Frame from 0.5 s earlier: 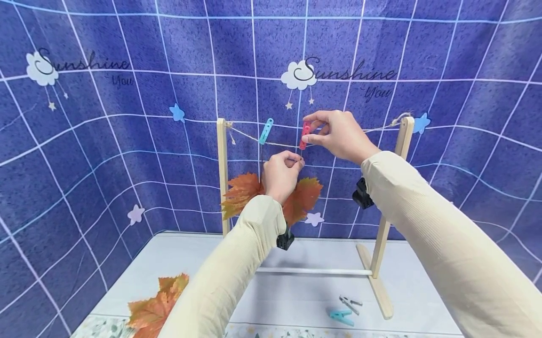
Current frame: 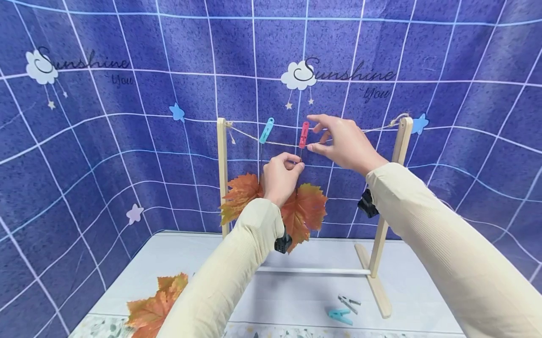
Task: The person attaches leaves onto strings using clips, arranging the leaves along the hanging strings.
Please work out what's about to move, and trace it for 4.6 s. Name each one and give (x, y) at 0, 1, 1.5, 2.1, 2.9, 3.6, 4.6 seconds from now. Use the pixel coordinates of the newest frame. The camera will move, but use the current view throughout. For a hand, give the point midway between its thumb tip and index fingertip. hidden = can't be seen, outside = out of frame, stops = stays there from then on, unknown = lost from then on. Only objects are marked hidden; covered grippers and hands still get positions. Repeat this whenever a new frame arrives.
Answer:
left hand: (296, 161) (287, 168) (284, 179) (263, 190) (230, 218) (211, 257) (202, 296)
right hand: (303, 132) (321, 159) (333, 175) (345, 202) (351, 236) (356, 256) (354, 283)

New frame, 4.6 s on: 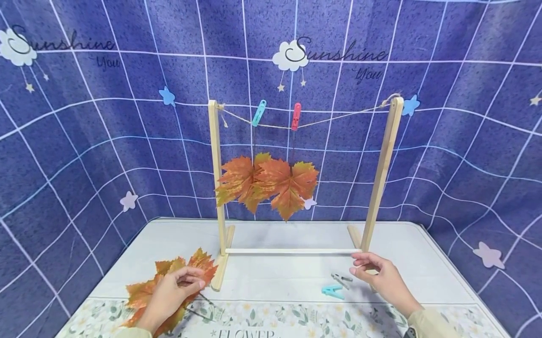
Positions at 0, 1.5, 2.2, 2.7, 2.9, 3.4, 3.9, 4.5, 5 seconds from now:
orange autumn leaf: (165, 282) (165, 282) (165, 282) (169, 282) (170, 281) (175, 279) (173, 276) (173, 280) (182, 299)
turquoise clothespin: (333, 291) (333, 291) (332, 290) (333, 291) (333, 290) (334, 287) (333, 282) (333, 274) (332, 266)
left hand: (199, 279) (197, 316) (197, 318) (199, 314) (199, 311) (203, 307) (205, 301) (208, 287) (210, 274)
right hand: (345, 262) (331, 289) (327, 293) (333, 299) (332, 296) (332, 288) (329, 282) (328, 270) (327, 261)

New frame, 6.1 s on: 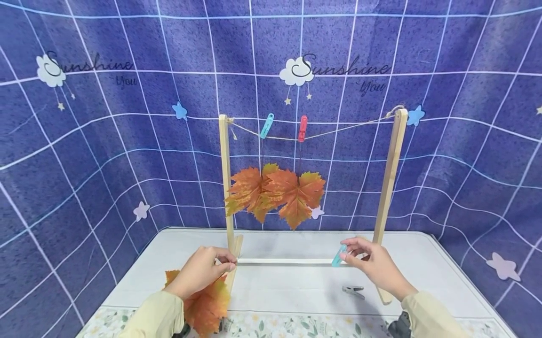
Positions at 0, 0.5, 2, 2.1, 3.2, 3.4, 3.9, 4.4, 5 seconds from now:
orange autumn leaf: (207, 303) (222, 298) (268, 276) (271, 274) (303, 254) (306, 250) (321, 239) (328, 227) (332, 210)
turquoise clothespin: (340, 255) (339, 244) (341, 217) (343, 215) (348, 193) (349, 187) (349, 167) (351, 153) (351, 133)
left hand: (230, 266) (242, 256) (277, 236) (280, 234) (314, 215) (317, 211) (322, 196) (328, 184) (329, 164)
right hand: (335, 249) (334, 241) (339, 214) (340, 211) (346, 188) (346, 182) (345, 161) (348, 146) (348, 126)

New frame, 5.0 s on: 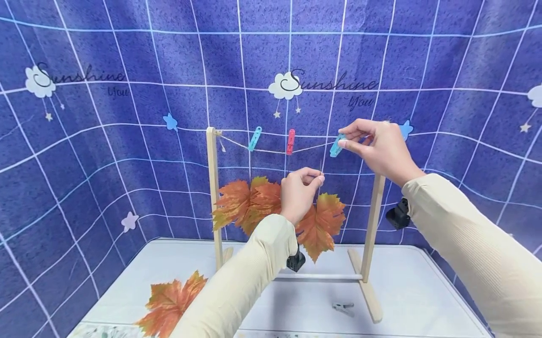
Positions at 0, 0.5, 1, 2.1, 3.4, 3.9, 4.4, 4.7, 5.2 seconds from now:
orange autumn leaf: (320, 223) (326, 215) (326, 209) stops
turquoise clothespin: (337, 146) (328, 136) (329, 134) (326, 138) stops
left hand: (317, 176) (321, 167) (320, 161) (321, 161) (321, 165) stops
right hand: (334, 139) (323, 130) (323, 130) (319, 132) (323, 133) (320, 128) stops

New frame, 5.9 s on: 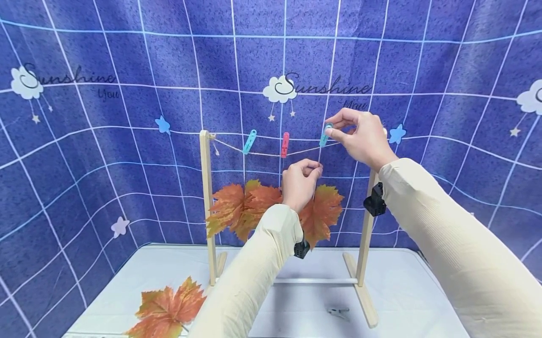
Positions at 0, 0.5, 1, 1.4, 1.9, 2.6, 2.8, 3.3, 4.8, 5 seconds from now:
left hand: (316, 167) (316, 162) (315, 163) (316, 163) (314, 163) (298, 175) (289, 179) (264, 194) (200, 263) (198, 273)
right hand: (320, 129) (320, 134) (318, 136) (317, 138) (319, 133) (332, 154) (332, 166) (335, 191) (341, 249) (341, 255)

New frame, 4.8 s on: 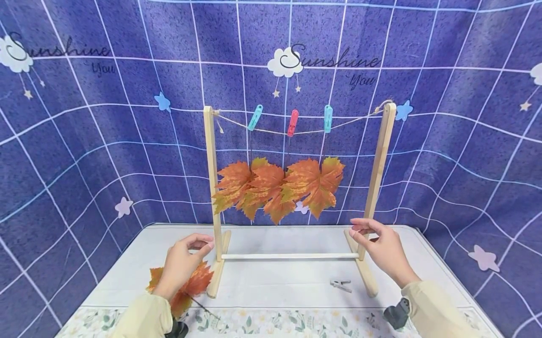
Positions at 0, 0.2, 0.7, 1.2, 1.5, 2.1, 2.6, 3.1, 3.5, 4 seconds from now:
left hand: (207, 242) (205, 251) (206, 270) (204, 280) (204, 285) (205, 294) (207, 303) (208, 309) (208, 313) (209, 314)
right hand: (345, 227) (345, 233) (343, 246) (341, 255) (341, 259) (339, 270) (337, 275) (335, 279) (336, 282) (337, 287)

